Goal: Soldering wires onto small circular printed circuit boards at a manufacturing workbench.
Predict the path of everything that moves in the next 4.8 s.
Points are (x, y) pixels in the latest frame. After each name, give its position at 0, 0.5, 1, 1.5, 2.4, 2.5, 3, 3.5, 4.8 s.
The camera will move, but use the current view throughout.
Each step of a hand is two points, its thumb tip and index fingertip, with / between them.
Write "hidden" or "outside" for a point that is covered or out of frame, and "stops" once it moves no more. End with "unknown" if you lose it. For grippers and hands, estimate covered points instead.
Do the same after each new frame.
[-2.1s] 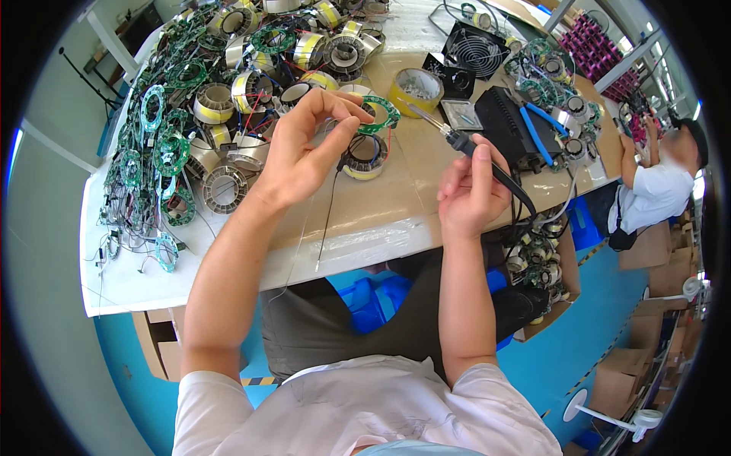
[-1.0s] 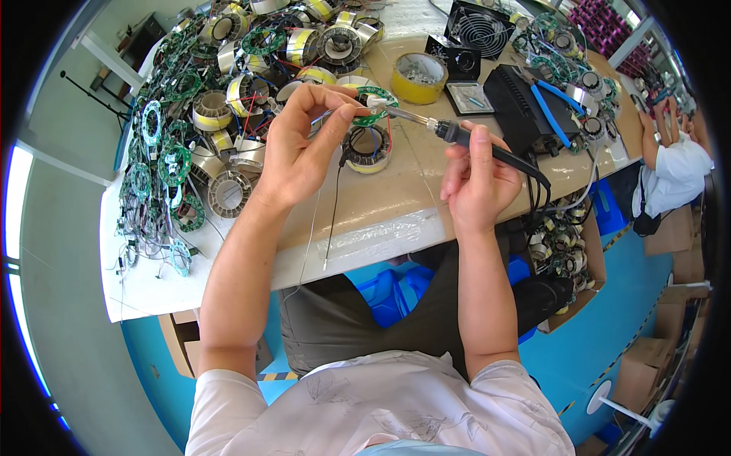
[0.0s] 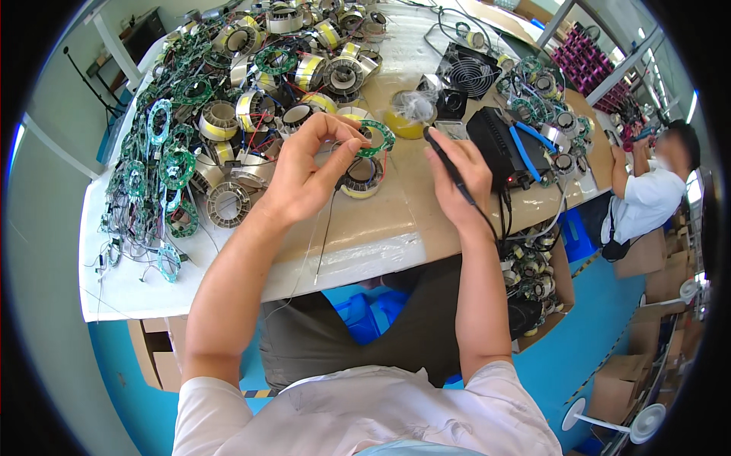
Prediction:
black soldering iron: (441, 154) (460, 155) (447, 189) (440, 188) (440, 190) (440, 190) (451, 185) (450, 132) (468, 162)
right hand: (436, 151)/(441, 130) (456, 167)/(464, 147) (466, 191)/(456, 177) (452, 188)/(450, 178) unknown

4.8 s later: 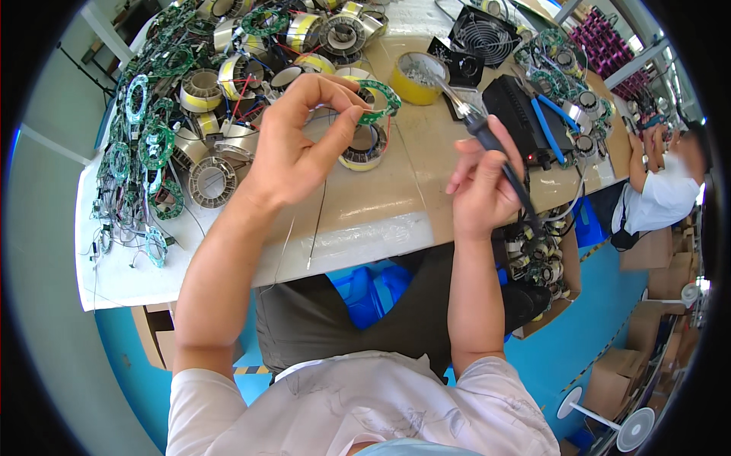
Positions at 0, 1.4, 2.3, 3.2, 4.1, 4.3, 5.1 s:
black soldering iron: (484, 135) hidden (468, 155) (467, 159) (458, 160) stops
left hand: (351, 115)/(347, 110) (345, 114)/(346, 114) (347, 113)/(344, 111) (341, 118)/(335, 116) (337, 128)/(331, 121) (336, 129)/(332, 124) (336, 132)/(330, 128)

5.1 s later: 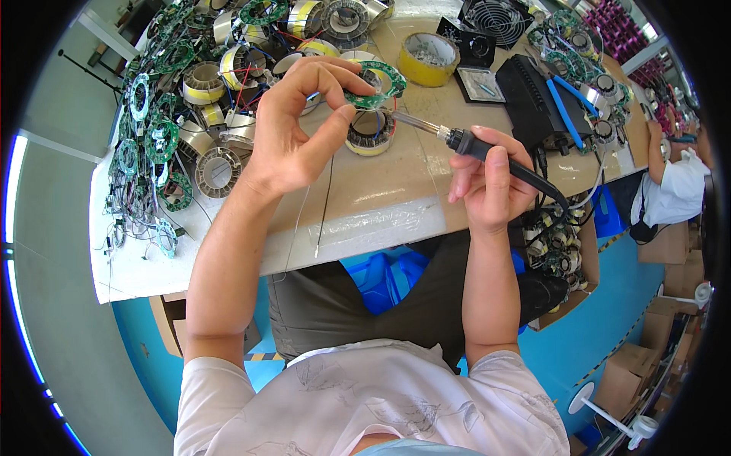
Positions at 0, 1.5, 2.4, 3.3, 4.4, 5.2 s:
black soldering iron: (475, 147) (498, 59) stops
green ring circuit board with wires: (376, 84) (371, 82) (629, 35) hidden hidden hidden
motor stator with yellow tape: (370, 131) (370, 131) (610, 89) hidden hidden hidden
thin solder wire: (300, 212) (303, 210) (294, 194) hidden hidden hidden
motor stator with yellow tape and red lead: hidden hidden hidden (400, 72) (407, 116) (400, 133)
silver motor stator: hidden hidden hidden (334, 56) (300, 37) (333, 56)
left hand: (341, 115)/(335, 111) (345, 105)/(335, 103) (315, 80)/(314, 89) (394, 203)/(418, 223) (296, 65)/(284, 22) (363, 91)/(362, 59)
right hand: (492, 150)/(481, 127) (436, 98)/(438, 89) (637, 43)/(634, 44) (402, 64)/(409, 47) (406, 100)/(409, 89) (399, 120)/(387, 107)

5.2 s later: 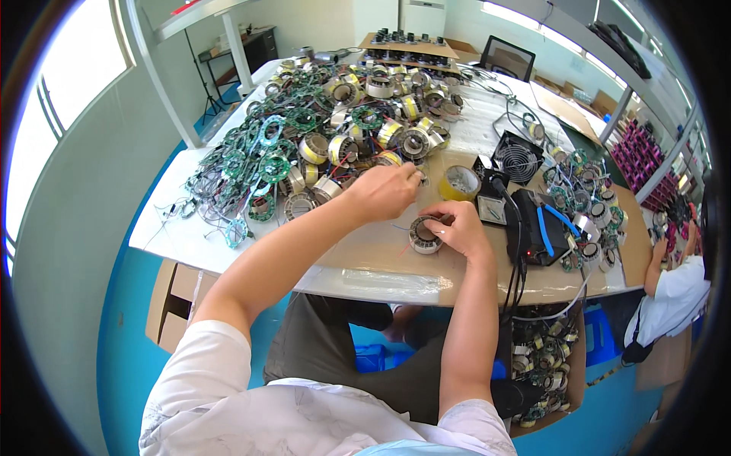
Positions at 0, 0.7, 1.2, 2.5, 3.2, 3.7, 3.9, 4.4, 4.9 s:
silver motor stator: (398, 169) (411, 187) stops
green ring circuit board with wires: (365, 119) hidden hidden (330, 42) (369, 110) (376, 142) (382, 142) stops
motor stator with yellow tape: hidden hidden hidden (382, 144) (368, 205) (367, 219) stops
left hand: (410, 199)/(416, 176) (378, 138)/(385, 129) (358, 118)/(360, 115) (322, 57)/(319, 54) (348, 118)/(348, 115) (354, 143)/(354, 140) (360, 146)/(359, 145) stops
right hand: (428, 225)/(423, 214) (416, 218)/(411, 208) (418, 220)/(415, 209) (424, 220)/(420, 210) (429, 226)/(420, 213) (394, 213)/(396, 200) (393, 219)/(394, 205) (391, 211)/(388, 195) (394, 208)/(389, 203)

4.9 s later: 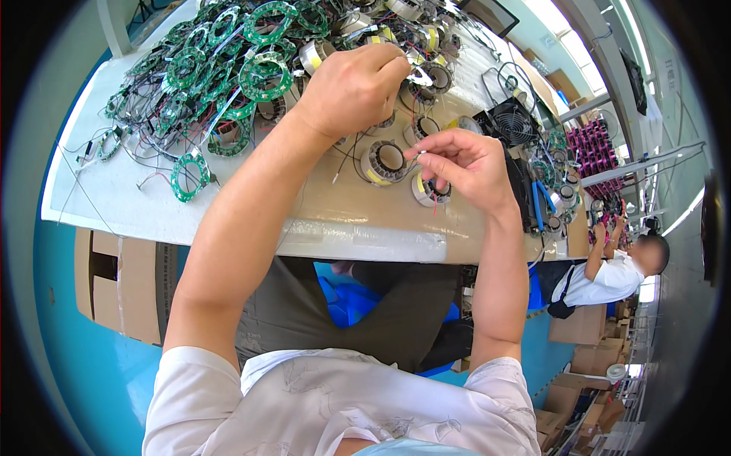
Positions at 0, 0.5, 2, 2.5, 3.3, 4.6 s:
green ring circuit board with wires: (417, 75) (418, 73) (414, 67) (379, 36) outside (420, 134)
motor stator with yellow tape: (384, 163) (384, 163) (384, 163) (384, 163) (441, 79) (409, 28)
left hand: (395, 74)/(400, 72) (396, 72)/(402, 70) (390, 67)/(397, 65) (380, 46)/(386, 42) outside (419, 138)/(424, 126)
right hand: (425, 158)/(419, 150) (429, 160)/(418, 152) (416, 164)/(404, 154) (405, 187)/(399, 155) (443, 103)/(460, 54) (439, 148)/(443, 125)

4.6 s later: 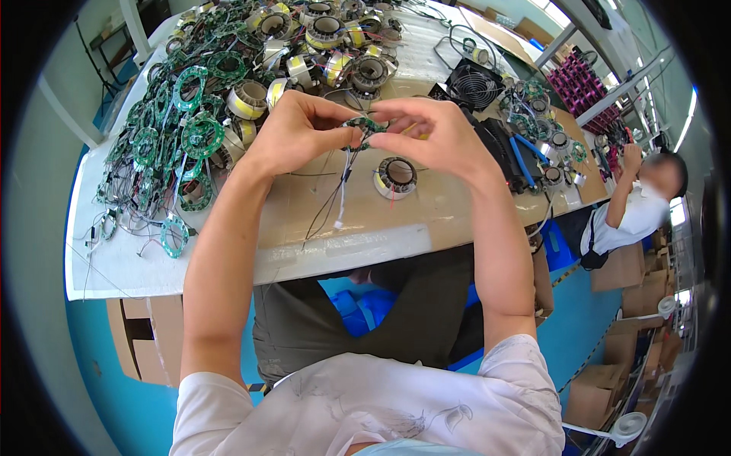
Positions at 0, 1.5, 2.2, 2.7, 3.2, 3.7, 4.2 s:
left hand: (359, 136)/(364, 123) (347, 129)/(352, 113) (353, 129)/(360, 111) (347, 131)/(359, 111) (355, 135)/(366, 116) stops
right hand: (385, 139)/(384, 114) (415, 158)/(407, 149) (370, 135)/(374, 125) (371, 134)/(377, 130) stops

